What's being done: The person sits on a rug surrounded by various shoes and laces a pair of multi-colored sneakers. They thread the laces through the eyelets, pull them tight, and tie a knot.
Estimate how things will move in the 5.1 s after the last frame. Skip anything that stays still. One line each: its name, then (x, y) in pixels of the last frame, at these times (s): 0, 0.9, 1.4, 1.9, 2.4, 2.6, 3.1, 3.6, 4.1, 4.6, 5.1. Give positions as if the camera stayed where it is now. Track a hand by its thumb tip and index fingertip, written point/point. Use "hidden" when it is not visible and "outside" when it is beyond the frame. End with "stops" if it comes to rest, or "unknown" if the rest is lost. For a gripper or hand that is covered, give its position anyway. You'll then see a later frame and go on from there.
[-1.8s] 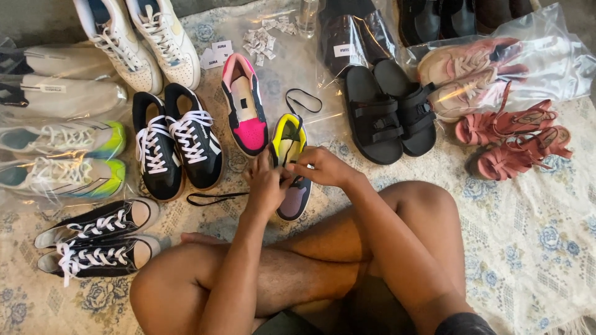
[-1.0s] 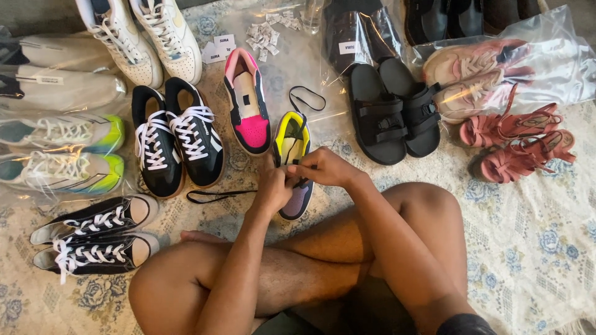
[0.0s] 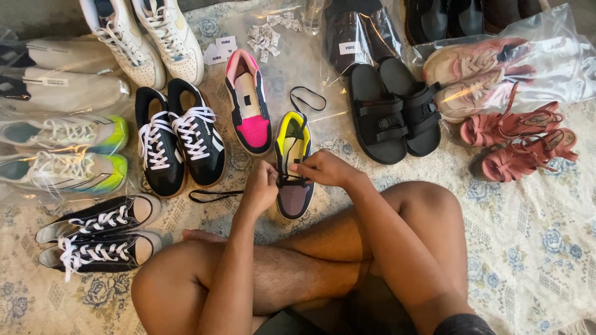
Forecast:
left hand: (275, 174)/(274, 175) (284, 172)/(280, 178) (284, 174)/(285, 176) (272, 172)/(270, 177) (263, 177)/(269, 181) (267, 175)/(270, 183) (292, 175)/(290, 177) (286, 175)/(282, 179) (284, 176)/(280, 181) (282, 187)/(276, 188) (269, 196)/(266, 203)
right hand: (292, 168)/(303, 184) (297, 183)/(298, 182) (299, 182)/(301, 181) (301, 182)/(303, 182) (305, 179)/(305, 183) (308, 174)/(308, 176) (306, 174)/(311, 178) (301, 168)/(316, 173) (302, 166)/(315, 173) (300, 164)/(315, 160) (296, 176)/(320, 155)

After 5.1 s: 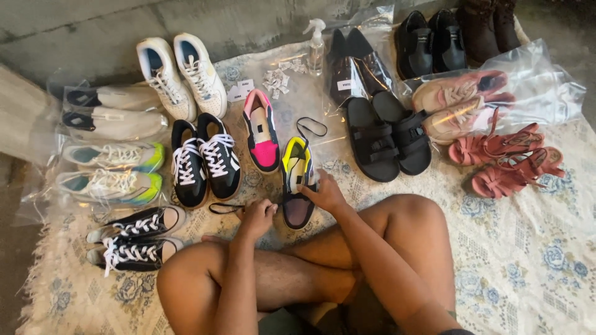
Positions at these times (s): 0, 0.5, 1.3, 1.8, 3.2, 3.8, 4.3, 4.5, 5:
black shoelace: (291, 197) (298, 199) (344, 160) (344, 153) (301, 190) (293, 193) (287, 195) stops
left hand: (275, 205)/(272, 211) (326, 227)/(327, 233) (304, 213)/(304, 218) (298, 170)/(294, 166) (235, 205)/(207, 196) (291, 188)/(284, 197) (287, 191)/(284, 193) (283, 191)/(284, 194) (282, 196)/(281, 195)
right hand: (296, 186)/(319, 171) (302, 187)/(299, 198) (355, 117)/(347, 135) (355, 123)/(350, 142) (323, 159)/(328, 168) (302, 191)/(313, 191) (303, 190)/(310, 197) (306, 192)/(306, 196) (315, 194)/(311, 197)

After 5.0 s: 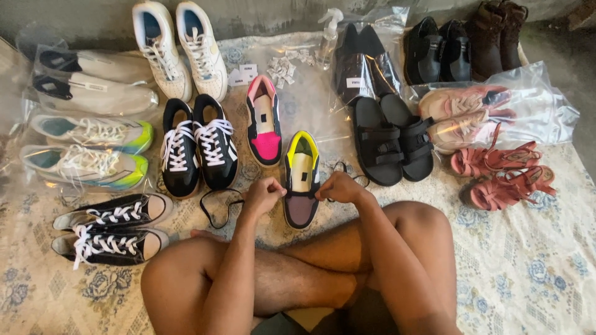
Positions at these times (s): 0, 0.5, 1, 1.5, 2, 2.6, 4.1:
purple and neon yellow sneaker: (301, 180) (301, 180) (307, 169) (290, 171) (301, 163) (290, 166) (261, 163)
black shoelace: (300, 194) (317, 196) stops
left hand: (285, 193)/(284, 192) (290, 204)/(289, 171) (294, 170)/(269, 154) (303, 178)/(273, 158) (322, 194)/(284, 152) (291, 174)/(260, 136) (223, 165)/(217, 153)
right hand: (319, 194)/(315, 197) (282, 184)/(319, 159) (307, 158)/(311, 155) (300, 155)/(293, 164) (321, 141)/(297, 156) (301, 189)/(310, 153) (290, 201)/(305, 147)

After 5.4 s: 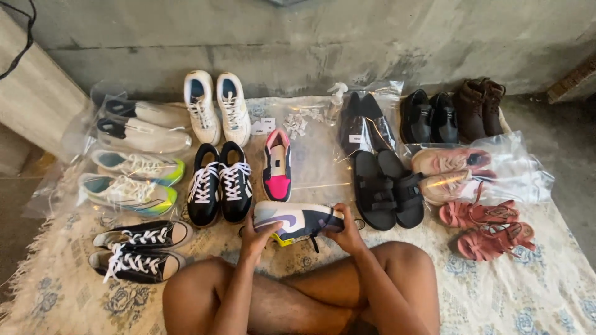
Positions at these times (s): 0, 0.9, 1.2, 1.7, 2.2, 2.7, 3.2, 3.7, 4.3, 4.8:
purple and neon yellow sneaker: (298, 221) (306, 220) (302, 228) (302, 234) (301, 229) (310, 229) stops
left hand: (291, 219)/(259, 205) (302, 242)/(274, 198) (282, 226)/(269, 215) (288, 227)/(280, 221) (294, 208)/(286, 213) (306, 219)/(301, 203) (299, 227)/(288, 228) (297, 225)/(290, 225) (297, 221)/(295, 215) (296, 222)/(293, 216)
right hand: (321, 232)/(332, 208) (330, 211)/(338, 206) (329, 215)/(337, 212) (330, 210)/(331, 210) (337, 206)/(332, 215) (318, 216)/(317, 212) (313, 216)/(310, 210) stops

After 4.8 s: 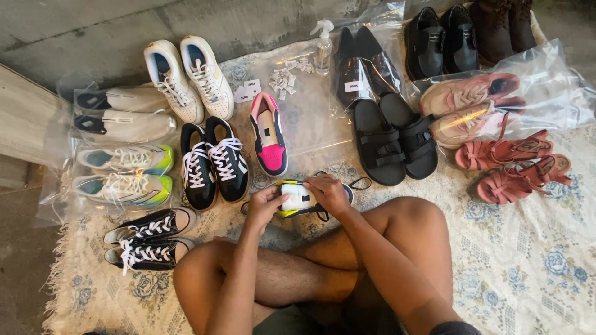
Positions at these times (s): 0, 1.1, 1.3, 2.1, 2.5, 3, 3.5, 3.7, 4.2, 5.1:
purple and neon yellow sneaker: (303, 197) (303, 171) (301, 171) (298, 176) stops
black shoelace: (320, 208) (320, 208) (320, 208) (295, 188) (282, 196) (247, 210) (294, 190) (295, 190) (294, 191) (274, 195)
left hand: (288, 196)/(286, 189) (305, 190)/(287, 158) (306, 187)/(286, 158) (289, 181)/(292, 188) (268, 181)/(275, 187) (183, 182)/(200, 185) (260, 205)/(253, 210) (284, 193)/(278, 190) (294, 187)/(292, 193) (248, 178)/(254, 186)
right hand: (305, 183)/(303, 176) (315, 172)/(318, 168) (313, 175)/(315, 166) (314, 180)/(314, 187) (318, 170)/(316, 182) (355, 130)/(349, 151) (325, 181)/(339, 185) (312, 179)/(319, 178) (310, 187)/(317, 191) (329, 166)/(332, 183)

